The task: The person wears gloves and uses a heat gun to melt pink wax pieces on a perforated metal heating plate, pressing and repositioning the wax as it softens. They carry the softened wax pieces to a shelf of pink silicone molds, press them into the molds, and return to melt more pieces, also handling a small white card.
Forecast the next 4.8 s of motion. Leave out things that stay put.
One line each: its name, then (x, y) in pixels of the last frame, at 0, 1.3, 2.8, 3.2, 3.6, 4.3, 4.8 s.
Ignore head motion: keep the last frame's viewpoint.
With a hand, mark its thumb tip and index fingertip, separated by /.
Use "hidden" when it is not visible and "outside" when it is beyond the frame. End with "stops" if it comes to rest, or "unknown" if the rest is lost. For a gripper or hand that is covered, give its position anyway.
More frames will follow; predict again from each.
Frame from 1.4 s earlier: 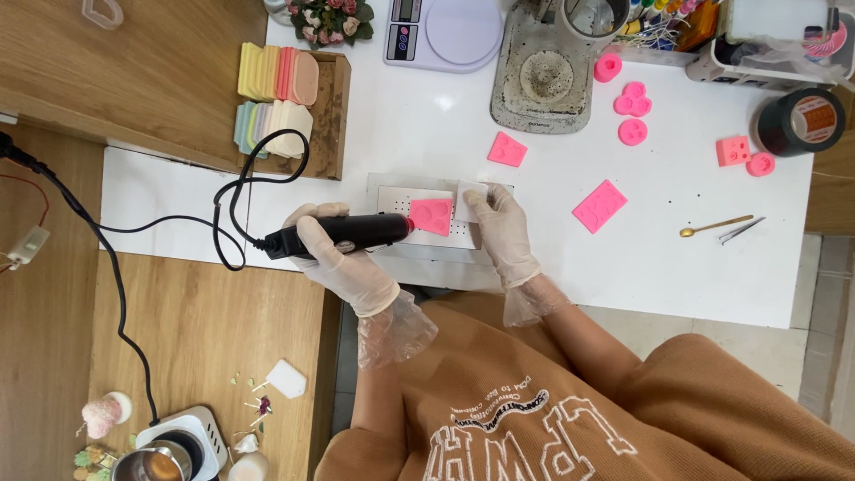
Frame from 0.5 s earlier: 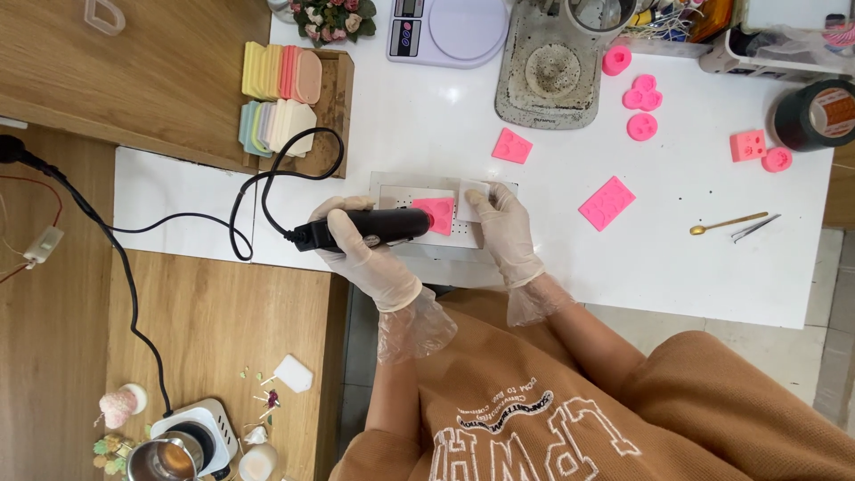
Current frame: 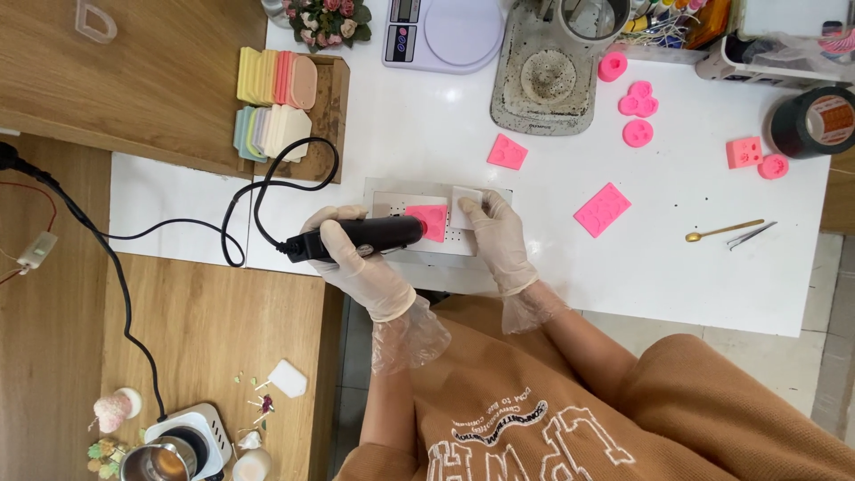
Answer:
black heat gun: (358, 237) (379, 208) (365, 209) (339, 196) (337, 189) (346, 185) (331, 192)
small white folded tissue card: (465, 207) (465, 211) (502, 227) (466, 222) (447, 276) (486, 267) (522, 258)
left hand: (327, 225)/(336, 214) (360, 186)/(365, 180) (369, 189)/(369, 185) (345, 172)/(346, 170) (344, 165)/(347, 166) (354, 158)/(353, 157) (320, 164)/(326, 160)
right hand: (465, 201)/(463, 200) (465, 205)/(462, 200) (503, 220)/(504, 216) (469, 213)/(472, 214) (454, 288)/(472, 282) unknown

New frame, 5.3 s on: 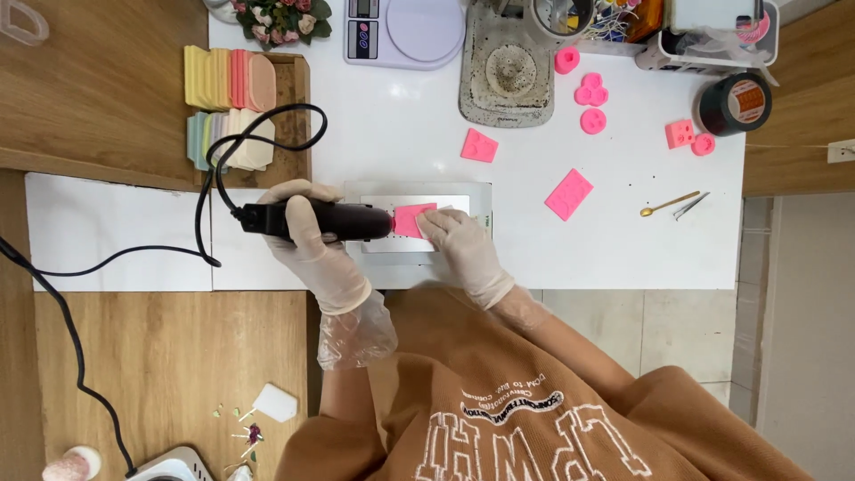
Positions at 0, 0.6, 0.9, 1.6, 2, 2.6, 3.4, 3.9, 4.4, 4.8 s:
black heat gun: (321, 220) (301, 215) (298, 216) (310, 213) (309, 219) (307, 220) (336, 214) (327, 220) (357, 223) (303, 246)
small white folded tissue card: (425, 227) (398, 231) (405, 222) (423, 201) (422, 215) (408, 231) (453, 213) (446, 227) (450, 225) (412, 221)
left hand: (300, 199)/(303, 188) (280, 196)/(288, 191) (278, 198)/(285, 191) (283, 196)/(293, 189) (276, 204)/(288, 194) (279, 204)/(291, 196) (321, 193)/(324, 188) (306, 202)/(315, 195) (348, 204)/(349, 198) (277, 233)/(287, 221)
right hand: (436, 237)/(421, 216) (417, 246)/(393, 223) (397, 212)/(400, 208) (416, 204)/(418, 203) (429, 214)/(419, 211) (415, 235)/(403, 221) (458, 217)/(450, 208) (454, 238)/(439, 225) (456, 234)/(444, 222) (409, 227)/(405, 217)

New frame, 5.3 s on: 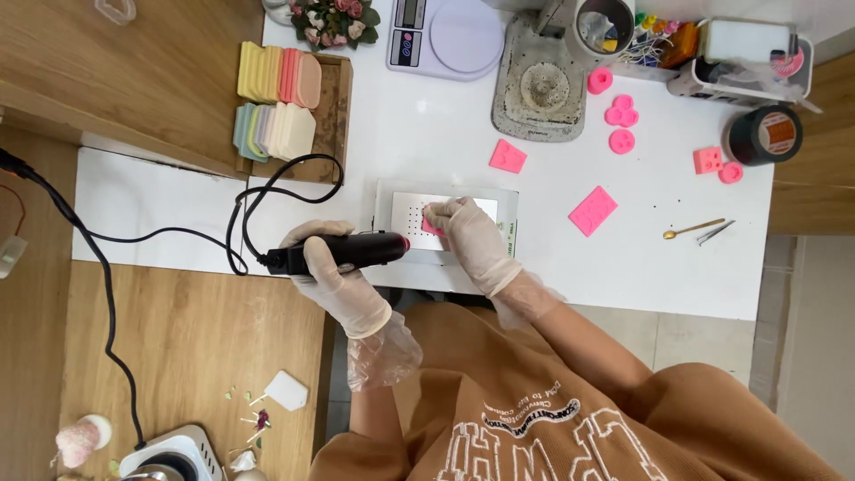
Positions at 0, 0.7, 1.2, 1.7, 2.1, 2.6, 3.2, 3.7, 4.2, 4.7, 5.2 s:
black heat gun: (338, 253) (314, 277) (296, 277) (319, 257) (362, 223) (408, 194) (428, 185) (434, 163) (449, 142) (467, 141) (477, 154)
pink trapezoid silicone mold: (432, 220) (438, 213) (437, 195) (462, 212) (471, 215) (485, 212) stops
small white folded tissue card: (432, 214) (454, 213) (452, 211) (475, 231) (488, 237) (527, 237) (530, 236) (531, 235) (524, 251) (522, 260) (524, 261)
left hand: (313, 240)/(318, 226) (283, 269)/(291, 253) (263, 275)/(275, 256) (286, 251)/(300, 233) (330, 209)/(343, 197) (382, 172)/(396, 169) (417, 161)/(420, 159) (427, 140)/(430, 140) (450, 114)/(451, 115) (478, 118)/(478, 117) (493, 134)/(492, 133)
right hand: (428, 215)/(428, 213) (448, 216)/(454, 189) (456, 212)/(448, 194) (476, 232)/(472, 216) (491, 245)/(479, 220) (528, 230)/(527, 218) (533, 229)/(530, 229) (535, 229)/(529, 223) (531, 248)/(527, 243) (532, 257)/(527, 253) (533, 257)/(531, 253)

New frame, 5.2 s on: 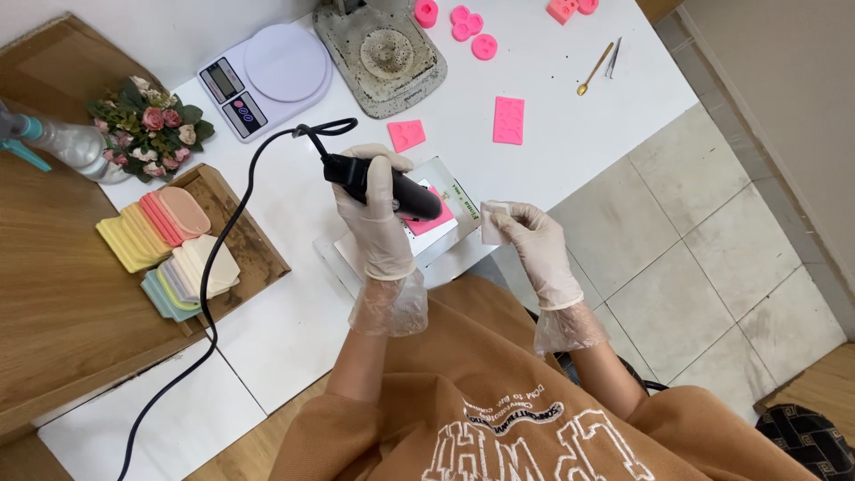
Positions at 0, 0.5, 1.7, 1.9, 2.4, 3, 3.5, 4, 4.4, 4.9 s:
black heat gun: (382, 186) (394, 178) (309, 220) (306, 219) (314, 224) (315, 245) (292, 256) (276, 263) (266, 265) (259, 270)
pink trapezoid silicone mold: (432, 215) (432, 215) (422, 217) (420, 209) (434, 198) (430, 207) (430, 204) (417, 205) (420, 207) (414, 219)
small white folded tissue card: (494, 223) (497, 227) (419, 209) (412, 206) (414, 226) (438, 208) (469, 197) (441, 210) (452, 205) (445, 217)
left hand: (382, 160)/(382, 156) (396, 149)/(397, 150) (276, 204)/(287, 192) (273, 208)/(289, 193) (276, 218)/(292, 199) (276, 238)/(293, 217) (254, 252)/(272, 230) (237, 257)/(264, 237) (226, 258)/(255, 239) (205, 277)/(243, 245)
right hand: (499, 215)/(496, 211) (501, 219)/(499, 217) (430, 222)/(412, 201) (430, 222)/(409, 200) (434, 243)/(408, 224) (438, 218)/(431, 208) (475, 189)/(463, 172) (433, 206)/(429, 183) (436, 216)/(425, 197) (430, 226)/(415, 213)

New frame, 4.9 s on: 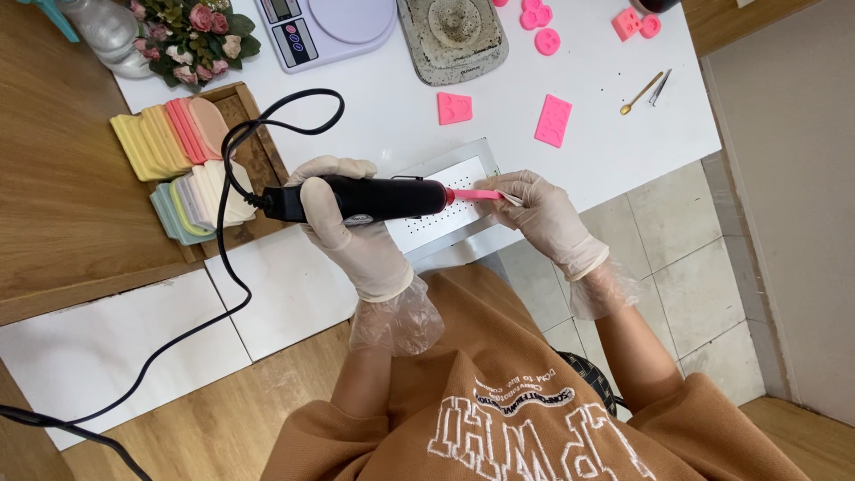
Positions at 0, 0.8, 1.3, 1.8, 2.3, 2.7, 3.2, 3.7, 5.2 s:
pink trapezoid silicone mold: (477, 195) (473, 196) (470, 197) (470, 197) stops
small white folded tissue card: (510, 199) (506, 201) (504, 201) (503, 201) (500, 202) (497, 203) (491, 196) (492, 204) (492, 204)
left hand: (310, 190)/(340, 170) (364, 178)/(344, 180) (370, 177)/(344, 185) (389, 175)/(333, 177) (403, 175)/(333, 180) (314, 196)/(335, 180) (287, 200)/(328, 186) (298, 198)/(335, 184) (307, 199)/(345, 183)
right hand: (493, 206)/(480, 189) (488, 214)/(478, 194) (486, 218)/(476, 194) (487, 218)/(476, 194) (485, 217)/(474, 195) (485, 215)/(474, 192) (474, 210)/(469, 185) stops

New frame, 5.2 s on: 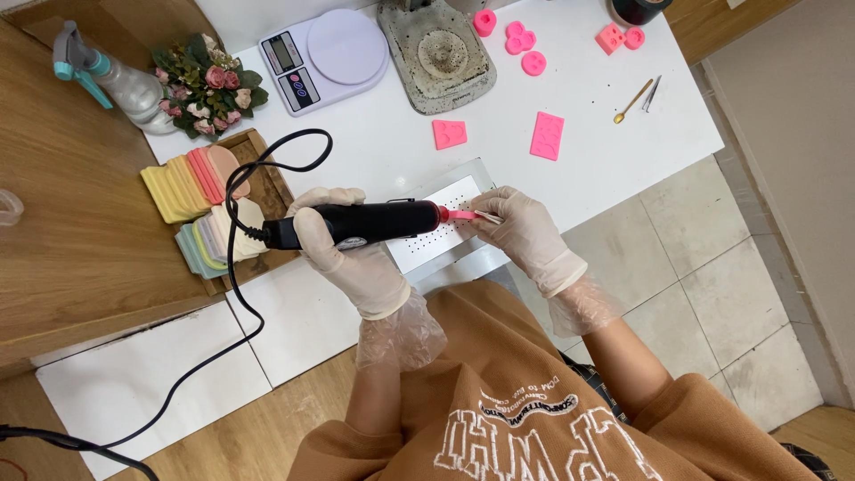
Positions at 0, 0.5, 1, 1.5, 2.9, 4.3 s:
black heat gun: (355, 223) (354, 223) (357, 224) (357, 226) (351, 231) (323, 279)
pink trapezoid silicone mold: (461, 215) (460, 215) (462, 215) (461, 214) (453, 210) (469, 198)
small white folded tissue card: (488, 216) (487, 216) (485, 216) (484, 215) (472, 209) (500, 192)
left hand: (303, 222)/(339, 205) (327, 218)/(330, 205) (294, 224)/(329, 199) (296, 226)/(329, 203) (296, 228)/(328, 212) (239, 272)/(280, 261)
right hand: (471, 228)/(468, 212) (468, 228)/(466, 213) (468, 227)/(466, 213) (470, 226)/(468, 214) (460, 218)/(451, 163) (482, 196)/(472, 162)

